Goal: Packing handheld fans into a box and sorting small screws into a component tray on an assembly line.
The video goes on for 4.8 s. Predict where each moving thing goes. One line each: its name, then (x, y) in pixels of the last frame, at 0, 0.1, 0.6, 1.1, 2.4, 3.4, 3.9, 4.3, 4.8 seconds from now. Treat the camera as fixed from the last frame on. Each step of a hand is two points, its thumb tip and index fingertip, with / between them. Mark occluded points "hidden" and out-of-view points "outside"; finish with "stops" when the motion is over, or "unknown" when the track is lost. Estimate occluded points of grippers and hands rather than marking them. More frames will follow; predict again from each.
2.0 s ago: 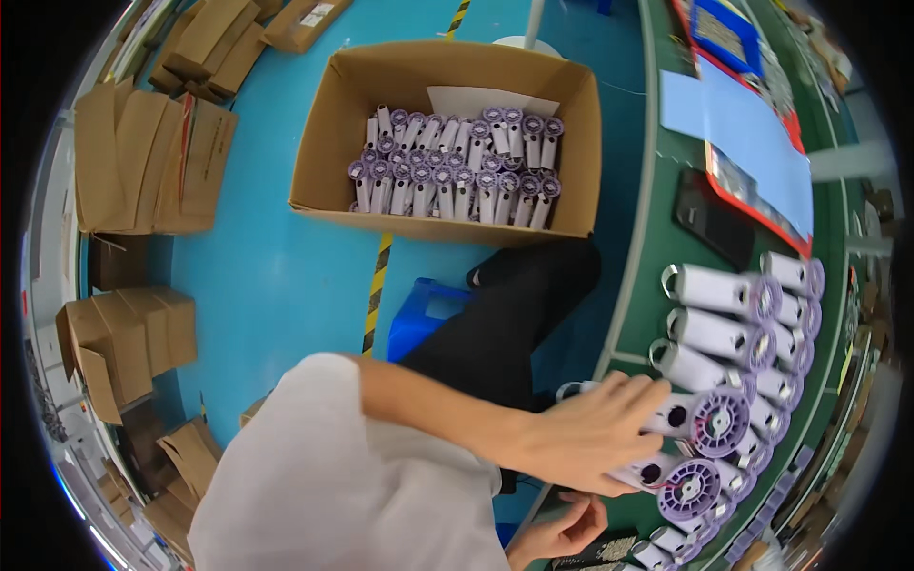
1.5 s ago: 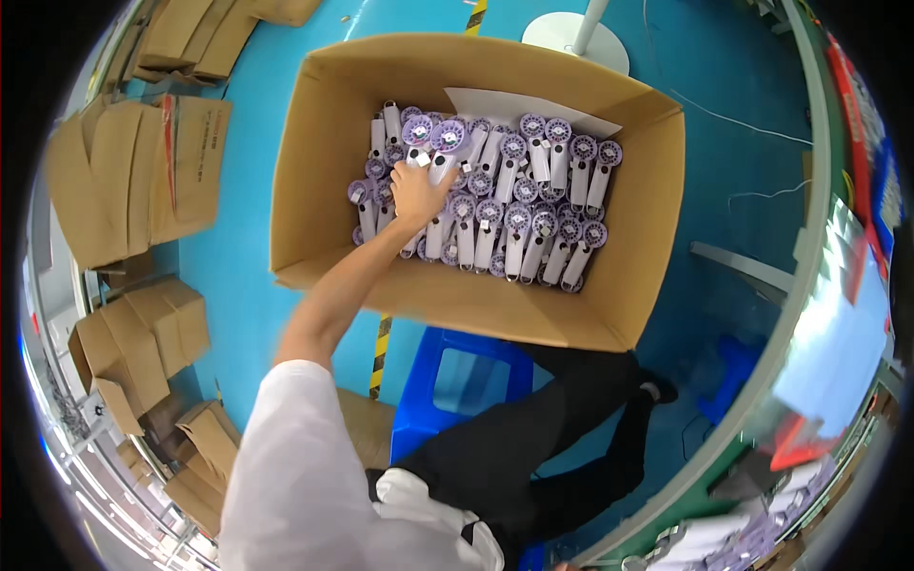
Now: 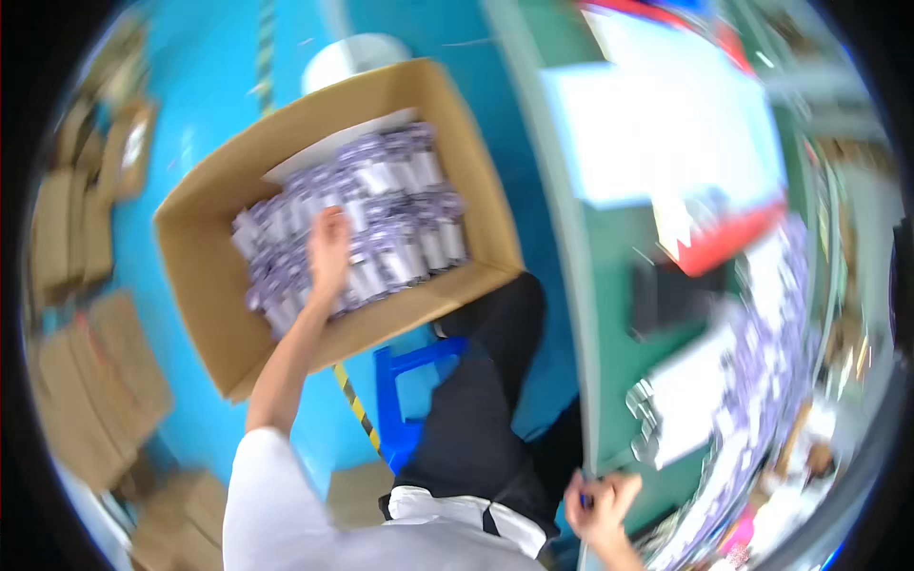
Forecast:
pair of purple handheld fans: (700, 400) (700, 400) (700, 400) (695, 396) (292, 216) (285, 210) (279, 216) stops
left hand: (354, 214)/(349, 207) (359, 228)/(355, 223) (676, 427)/(708, 379) (663, 428)/(689, 399) (315, 211)/(294, 217) (298, 206)/(283, 207) (332, 226)/(324, 217) (567, 415)/(578, 397) (674, 373)/(704, 355)
right hand: (578, 484)/(587, 488) (563, 474)/(574, 481) (553, 477)/(573, 465) (559, 469)/(579, 454) (611, 474)/(678, 458) (609, 471)/(670, 450) (604, 470)/(652, 450) (574, 443)/(607, 411) (553, 451)/(584, 417)

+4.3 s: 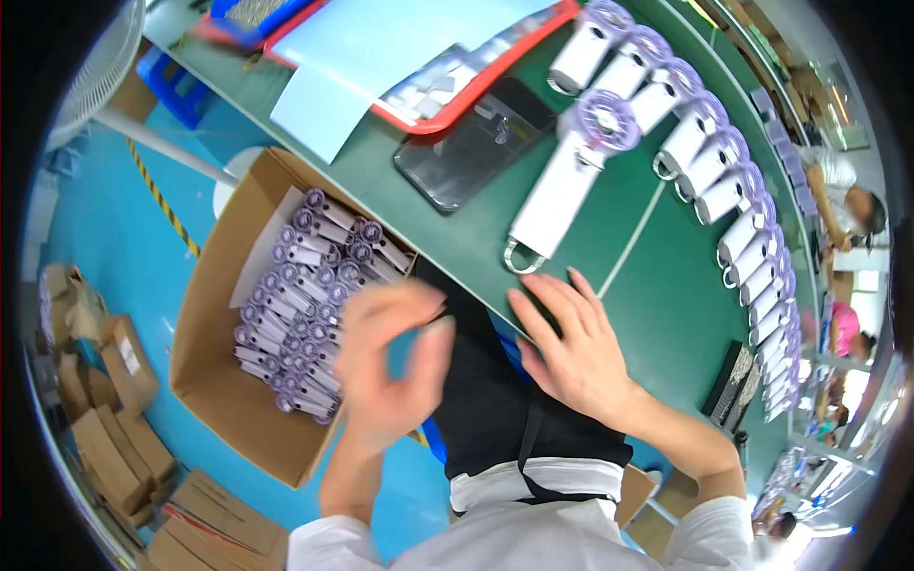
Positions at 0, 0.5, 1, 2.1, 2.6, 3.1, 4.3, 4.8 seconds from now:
purple handheld fan: (568, 178) (580, 171) (548, 7) (125, 358) (239, 393) (242, 375) stops
purple handheld fan: (588, 46) (588, 46) (588, 46) (172, 277) (252, 371) (255, 359) (261, 347) (251, 361)
left hand: (436, 320)/(418, 298) (556, 220)/(561, 182) (569, 56)/(535, 40) (219, 315)/(173, 324) (270, 368)/(263, 384) (272, 353)/(265, 372) (280, 340)/(263, 352) (267, 353)/(256, 370)
right hand: (532, 346)/(516, 297) (503, 363)/(490, 316) (497, 355)/(486, 310) (526, 335)/(513, 286) (496, 313)/(492, 260) (512, 333)/(538, 277) (539, 327)/(565, 278) (523, 321)/(550, 276)

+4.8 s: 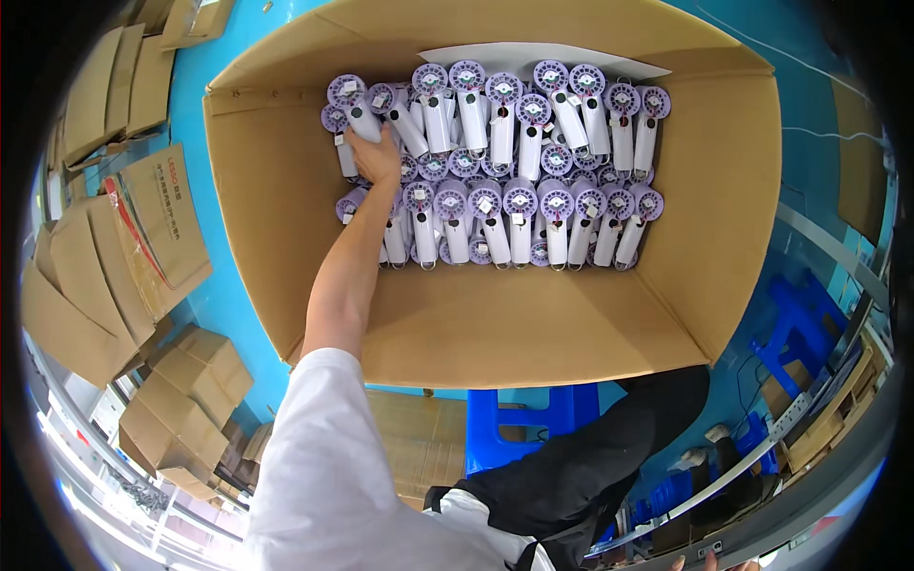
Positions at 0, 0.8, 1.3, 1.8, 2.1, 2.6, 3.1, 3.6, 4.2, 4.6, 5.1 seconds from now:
purple handheld fan: (357, 113) (359, 115) (373, 121) (368, 115) (372, 116) (373, 116) (369, 116) (379, 115) (369, 120) stops
left hand: (386, 124)/(350, 126) (397, 115)/(367, 112) (380, 103)/(372, 103) (372, 99)/(368, 96) (367, 97)/(370, 97) (375, 109)/(361, 112) (349, 130)/(322, 114) (376, 103)/(345, 80) (363, 110)/(339, 90) (385, 206)/(387, 203) (397, 191)/(403, 193)
right hand: (679, 555)/(711, 551) (669, 559)/(701, 552) (670, 562)/(698, 554) (673, 561)/(705, 552) (670, 565)/(707, 556) (673, 564)/(708, 556) (676, 564)/(709, 559) (676, 566)/(708, 563) (672, 560)/(705, 562) (683, 536)/(708, 531) (707, 528)/(738, 531)

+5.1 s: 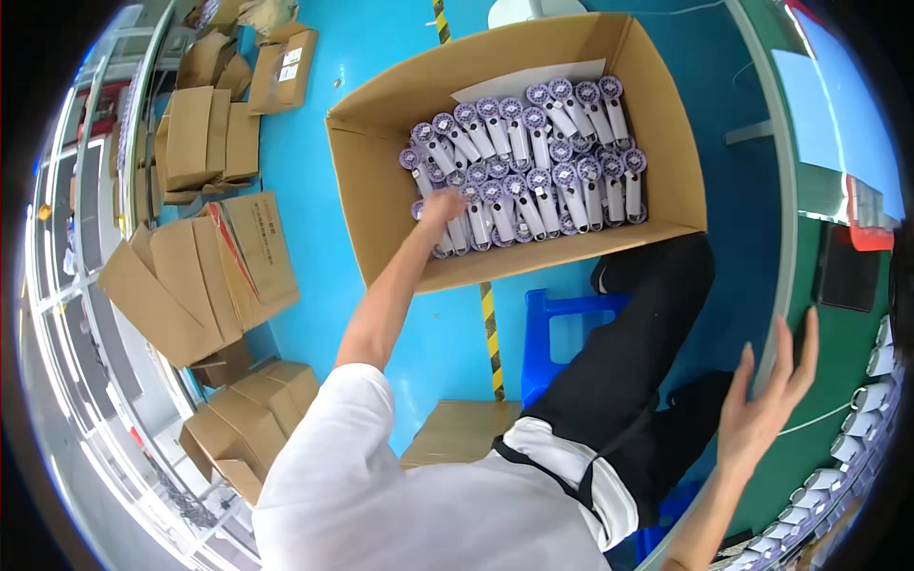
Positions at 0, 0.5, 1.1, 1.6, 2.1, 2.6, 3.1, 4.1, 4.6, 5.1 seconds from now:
purple handheld fan: (418, 173) (410, 181) (399, 165) hidden hidden hidden hidden (417, 150) (417, 150) hidden
pair of purple handheld fans: hidden hidden hidden hidden hidden hidden (894, 291) (601, 132) (608, 135) hidden
left hand: (452, 189)/(457, 194) (407, 174)/(412, 176) (400, 154)/(406, 151) (486, 160)/(489, 151) (869, 365)/(889, 341) (875, 343)/(888, 296) (824, 363)/(860, 278) (570, 133)/(597, 128) (593, 131)/(600, 128) (570, 125)/(565, 108)
right hand: (762, 351)/(784, 312) (781, 404)/(812, 377) (781, 407)/(814, 380) (750, 355)/(774, 307) (700, 334)/(728, 283) (723, 316)/(764, 275) (744, 334)/(773, 302) (691, 410)/(776, 365) (684, 417)/(775, 378) (687, 356)/(740, 312)

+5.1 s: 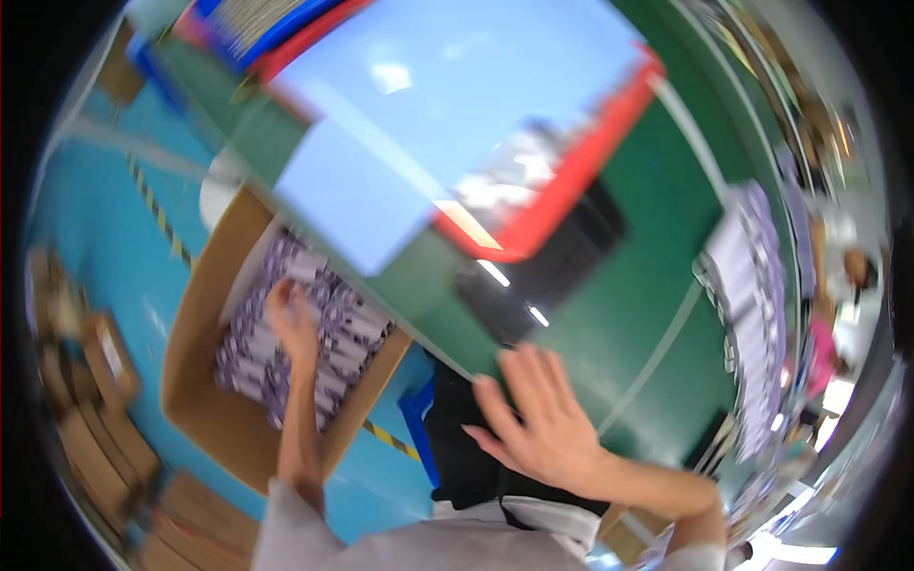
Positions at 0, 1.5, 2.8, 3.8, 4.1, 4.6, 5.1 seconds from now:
pair of purple handheld fans: (740, 250) (144, 302) (311, 280) hidden hidden hidden (302, 275)
pair of purple handheld fans: (759, 315) (759, 315) (759, 315) (759, 315) (739, 282) (758, 265) (254, 368)
left hand: (297, 293)/(285, 282) (221, 406)/(149, 321) (308, 287)/(314, 281) (696, 354)/(705, 321) (735, 306)/(729, 264) (752, 310)/(757, 253) (268, 394)/(249, 361)
right hand: (481, 429)/(484, 377) (488, 404)/(483, 359) (529, 455)/(555, 402) (447, 399)/(460, 328) (417, 379)/(418, 338) (453, 407)/(461, 349) (498, 410)/(497, 370)

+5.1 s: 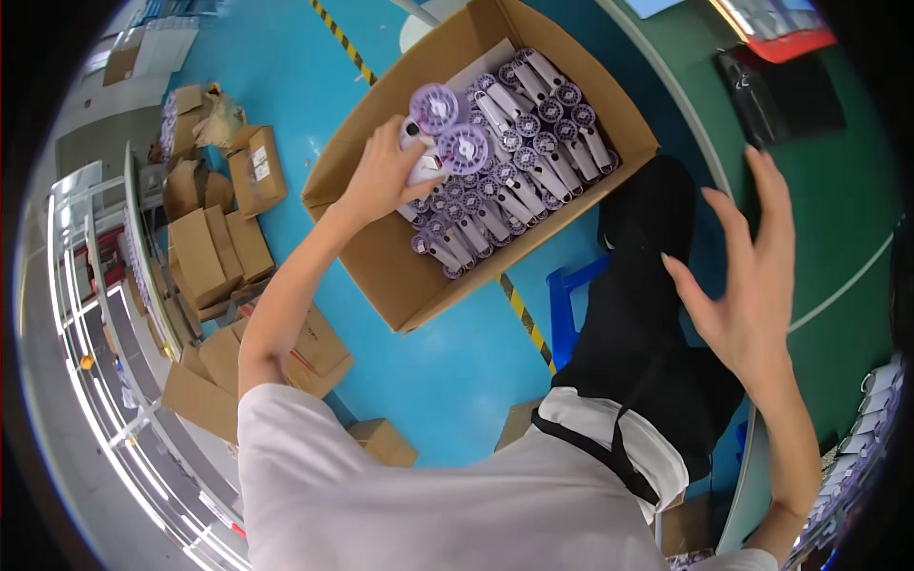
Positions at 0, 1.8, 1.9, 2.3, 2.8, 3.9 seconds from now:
pair of purple handheld fans: (434, 147) hidden hidden hidden hidden (466, 151)
pair of purple handheld fans: hidden hidden hidden (877, 365) hidden (414, 199)
left hand: (435, 184)/(429, 144) (787, 197)/(787, 166) (863, 362)/(884, 334) (865, 389)/(877, 356) (874, 392)/(889, 357) (406, 213)/(418, 198)
right hand: (693, 259)/(718, 194) (646, 209)/(658, 149) (634, 198)/(651, 143) (627, 175)/(647, 121) (651, 183)/(656, 154) (718, 287)/(756, 221)

